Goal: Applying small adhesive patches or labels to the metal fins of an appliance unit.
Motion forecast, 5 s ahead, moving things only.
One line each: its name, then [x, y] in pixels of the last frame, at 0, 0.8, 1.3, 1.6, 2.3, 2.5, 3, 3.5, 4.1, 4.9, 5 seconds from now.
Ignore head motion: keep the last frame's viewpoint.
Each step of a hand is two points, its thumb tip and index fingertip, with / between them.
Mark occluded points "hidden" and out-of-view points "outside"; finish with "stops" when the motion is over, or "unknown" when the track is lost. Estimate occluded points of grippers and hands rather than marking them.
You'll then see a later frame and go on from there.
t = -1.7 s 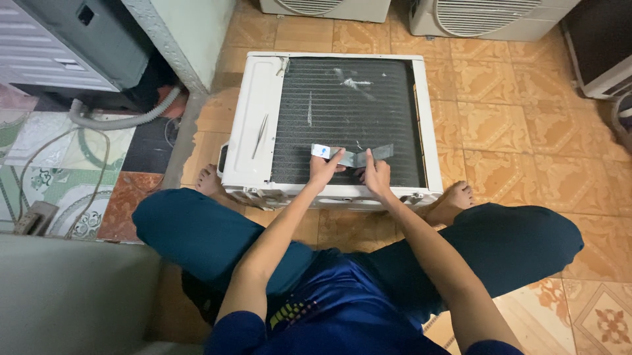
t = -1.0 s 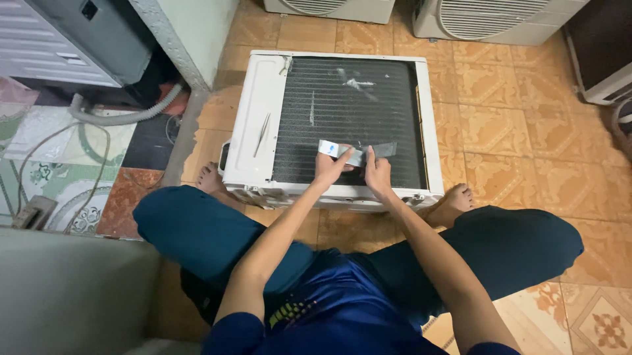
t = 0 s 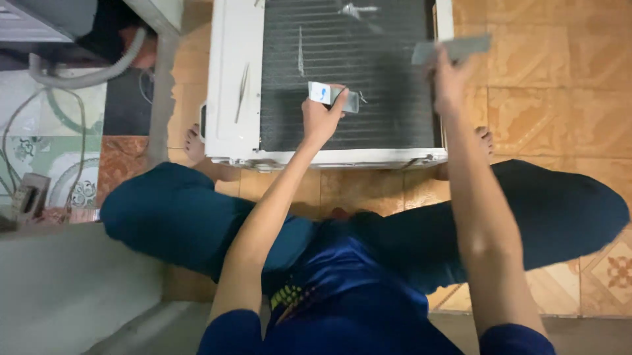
metal blade with white label: [333, 97] [339, 91] [345, 95] [346, 97] [351, 97] stops
plain gray metal blade: [451, 49] [424, 94] [411, 88] [408, 101] [407, 96] [404, 101] [400, 95] [389, 98] [407, 96] [412, 102] [411, 106]
left hand: [346, 93]/[344, 91] [352, 84]/[354, 83] [357, 90]/[359, 85] [357, 92]/[360, 86] [362, 91]/[365, 85] stops
right hand: [441, 45]/[459, 47] [404, 96]/[432, 105] [388, 85]/[395, 99] [387, 96]/[397, 98] [389, 89]/[393, 106] [386, 96]/[390, 105] [381, 83]/[395, 116] [373, 88]/[379, 103] [387, 96]/[410, 89] [392, 93]/[410, 127] [393, 100]/[398, 117]

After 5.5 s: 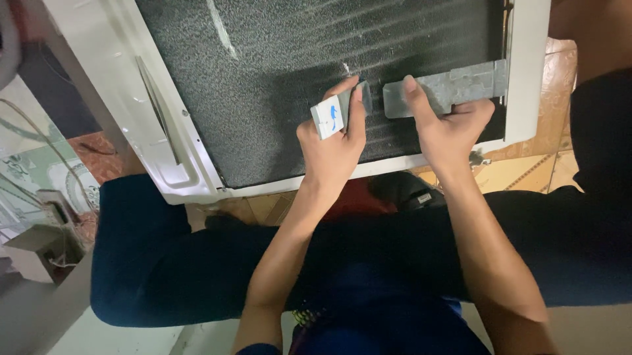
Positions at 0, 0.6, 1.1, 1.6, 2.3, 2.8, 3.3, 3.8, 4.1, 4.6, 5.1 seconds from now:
metal blade with white label: [341, 110] [339, 100] [337, 96] [340, 96] [346, 106] [348, 108] [347, 110] [348, 115] [345, 121] [295, 118] [314, 125]
plain gray metal blade: [445, 90] [446, 92] [445, 93] [448, 92] [429, 93] [407, 100] [428, 98] [471, 81] [464, 92] [464, 96] [463, 99]
left hand: [353, 94]/[358, 78] [356, 86]/[353, 71] [354, 81]/[351, 66] [358, 81]/[354, 65] [361, 90]/[361, 78] [364, 92]/[362, 77] [363, 95]/[360, 80] [363, 101]/[361, 86] [361, 107]/[359, 88] [319, 102]/[314, 85] [336, 113]/[333, 97]
right hand: [415, 83]/[421, 107] [415, 85]/[422, 106] [413, 87]/[420, 109] [413, 86]/[421, 112] [395, 81]/[406, 113] [384, 88]/[383, 90] [397, 87]/[402, 111] [437, 75]/[473, 81] [433, 83]/[456, 89] [427, 88]/[466, 98] [427, 93]/[467, 102]

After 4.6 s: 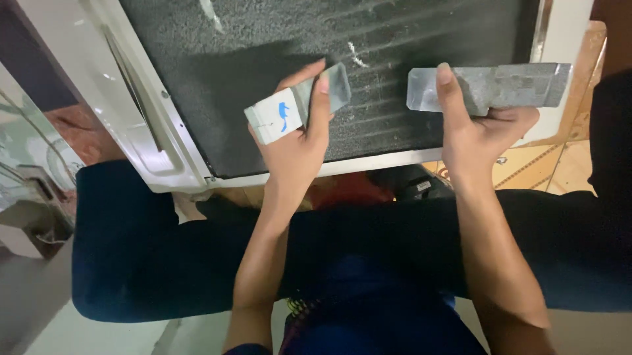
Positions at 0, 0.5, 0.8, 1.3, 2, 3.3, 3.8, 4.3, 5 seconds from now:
metal blade with white label: [298, 106] [318, 115] [333, 126] [344, 120] [333, 103] [347, 108] [347, 111] [349, 114] [319, 114]
plain gray metal blade: [488, 87] [486, 90] [484, 91] [563, 69] [459, 104] [429, 125] [407, 124] [433, 108] [497, 89]
left hand: [325, 89]/[321, 68] [344, 101]/[342, 83] [356, 117]/[356, 101] [372, 117]/[369, 96] [358, 87]/[355, 72] [366, 91]/[362, 71] [366, 93]/[363, 75] [367, 90]/[369, 76] [344, 96]/[337, 73]
right hand: [446, 76]/[489, 89] [447, 81]/[489, 93] [446, 80]/[485, 98] [568, 64]/[561, 34] [417, 100]/[434, 100] [398, 105]/[399, 124] [385, 110]/[388, 98] [392, 92]/[397, 99] [453, 84]/[466, 94]

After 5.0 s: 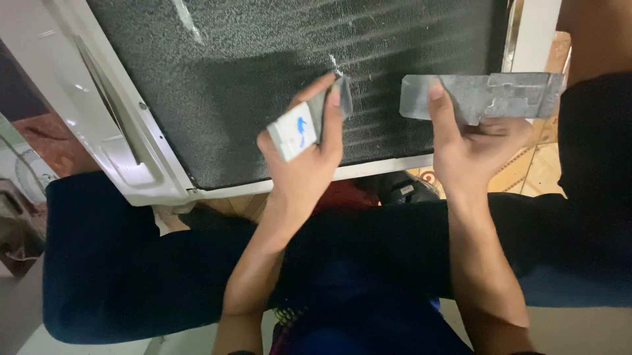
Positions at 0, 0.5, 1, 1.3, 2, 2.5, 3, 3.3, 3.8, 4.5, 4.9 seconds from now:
metal blade with white label: [311, 120] [308, 110] [304, 112] [306, 112] [320, 117] [326, 119] [331, 121] [331, 121] [344, 122] [245, 146] [228, 127]
plain gray metal blade: [481, 97] [442, 98] [435, 98] [434, 99] [425, 101] [422, 106] [415, 108] [420, 106] [448, 97] [459, 79] [277, 113]
left hand: [336, 102]/[328, 80] [331, 95]/[329, 77] [328, 95]/[325, 79] [329, 96]/[326, 79] [340, 100]/[335, 81] [345, 101]/[340, 84] [346, 101]/[344, 82] [346, 100]/[343, 81] [353, 99]/[355, 79] [254, 108]/[249, 94] [221, 106]/[221, 82]
right hand: [439, 91]/[452, 101] [403, 91]/[408, 117] [398, 92]/[402, 116] [397, 94]/[399, 110] [387, 96]/[394, 121] [382, 95]/[391, 121] [374, 95]/[376, 114] [381, 98]/[383, 111] [404, 89]/[417, 117] [429, 73]/[424, 70] [277, 129]/[248, 105]

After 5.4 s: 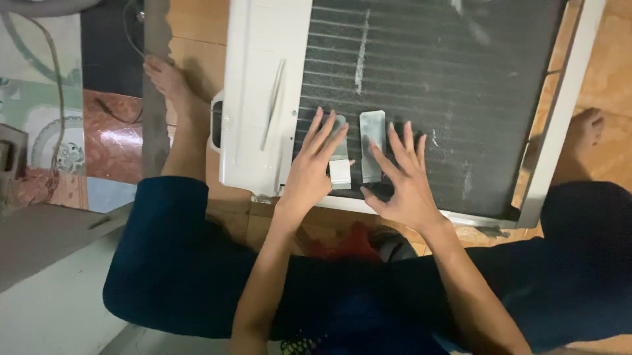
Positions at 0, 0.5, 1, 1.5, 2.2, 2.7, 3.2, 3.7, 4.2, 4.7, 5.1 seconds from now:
metal tweezers: [273, 105] [273, 105] [273, 105] [276, 110] [418, 175] [504, 204] [492, 191] [495, 189] [493, 187] [491, 187] [488, 187]
left hand: [337, 158]/[349, 124] [371, 125]/[365, 97] [384, 117]/[363, 78] [292, 113]/[276, 110] [398, 205]/[390, 197] [386, 186]/[383, 183] [383, 166]/[385, 163] stops
right hand: [363, 187]/[367, 145] [360, 170]/[380, 137] [358, 172]/[377, 141] [357, 174]/[378, 141] [378, 188]/[382, 172] [476, 177]/[486, 172] [467, 174]/[471, 175] [467, 170]/[472, 170] [470, 168]/[472, 169] [467, 169]/[471, 168] [467, 165]/[469, 163]

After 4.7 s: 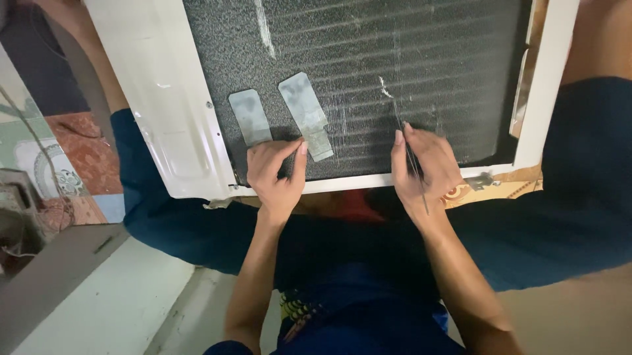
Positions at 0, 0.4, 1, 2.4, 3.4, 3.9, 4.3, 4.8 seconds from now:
right hand: [399, 130]/[402, 129] [398, 125]/[398, 123] [402, 124]/[402, 121] [397, 121]/[397, 117] [400, 120]/[398, 121] [400, 127]/[399, 129] stops

